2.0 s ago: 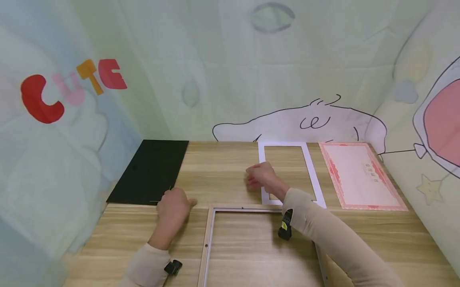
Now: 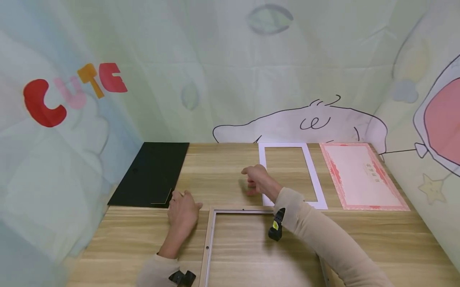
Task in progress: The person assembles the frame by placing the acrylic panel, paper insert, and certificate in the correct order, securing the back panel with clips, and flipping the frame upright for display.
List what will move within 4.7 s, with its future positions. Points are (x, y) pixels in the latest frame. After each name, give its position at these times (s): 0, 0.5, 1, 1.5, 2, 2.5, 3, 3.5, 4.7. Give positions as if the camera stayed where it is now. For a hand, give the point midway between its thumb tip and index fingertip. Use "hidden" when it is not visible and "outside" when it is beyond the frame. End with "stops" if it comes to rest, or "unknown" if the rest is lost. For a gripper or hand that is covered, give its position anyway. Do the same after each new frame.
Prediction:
right hand: (238, 170) (237, 169) (236, 170) (234, 171) (235, 165) (235, 166) (239, 158) (239, 152) (237, 148)

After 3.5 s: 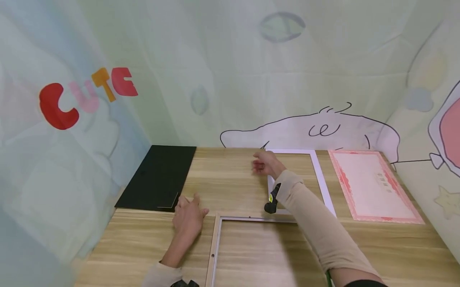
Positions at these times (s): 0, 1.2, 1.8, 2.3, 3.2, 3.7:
clear acrylic sheet: (224, 178) (224, 178) (224, 178) (224, 179) (225, 161) (231, 159)
left hand: (195, 199) (194, 200) (194, 199) (194, 199) (190, 191) (193, 185)
right hand: (246, 156) (244, 153) (245, 152) (248, 148) (245, 122) (261, 120)

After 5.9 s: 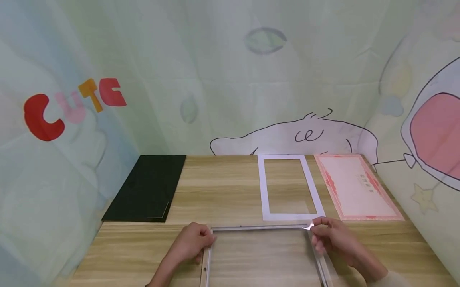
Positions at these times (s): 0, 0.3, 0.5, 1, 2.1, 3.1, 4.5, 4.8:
right hand: (299, 227) (301, 235) (302, 238) (302, 239) (304, 249) (307, 245) (302, 232) (301, 231)

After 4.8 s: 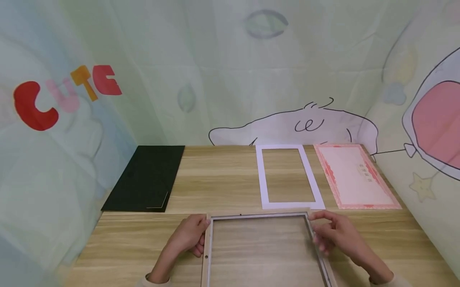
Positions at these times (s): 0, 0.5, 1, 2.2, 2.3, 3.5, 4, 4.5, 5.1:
right hand: (300, 221) (300, 226) (296, 228) (298, 235) stops

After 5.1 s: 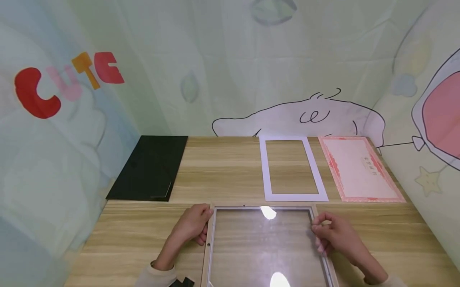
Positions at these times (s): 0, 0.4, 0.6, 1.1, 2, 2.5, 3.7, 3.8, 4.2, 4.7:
white paper mat insert: (290, 167) (290, 167) (290, 167) (290, 167) (290, 167) (291, 165) (274, 233) (274, 239) (270, 246) (268, 246)
right hand: (302, 226) (303, 230) (304, 229) (305, 226) (305, 173) (306, 171) (276, 192) (273, 195) (264, 206) (284, 198)

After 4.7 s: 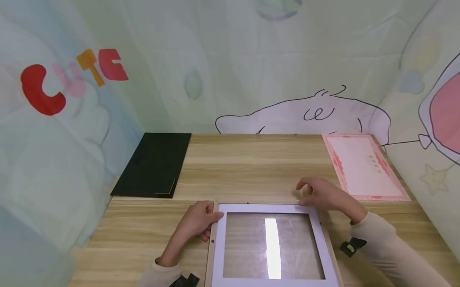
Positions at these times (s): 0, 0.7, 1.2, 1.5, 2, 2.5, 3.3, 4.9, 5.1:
clear acrylic sheet: (271, 243) (271, 243) (271, 243) (271, 243) (271, 243) (271, 243) (271, 243) (273, 237) (271, 232)
white paper mat insert: (272, 243) (271, 244) (271, 244) (271, 244) (271, 244) (271, 244) (271, 244) (273, 237) (271, 232)
wooden picture frame: (271, 244) (271, 244) (271, 244) (271, 244) (271, 244) (271, 244) (272, 244) (273, 238) (271, 233)
left hand: (209, 215) (210, 215) (210, 215) (210, 215) (210, 214) (210, 213) (208, 236) (203, 254) (202, 242)
right hand: (288, 196) (305, 196) (372, 175) (379, 183) stops

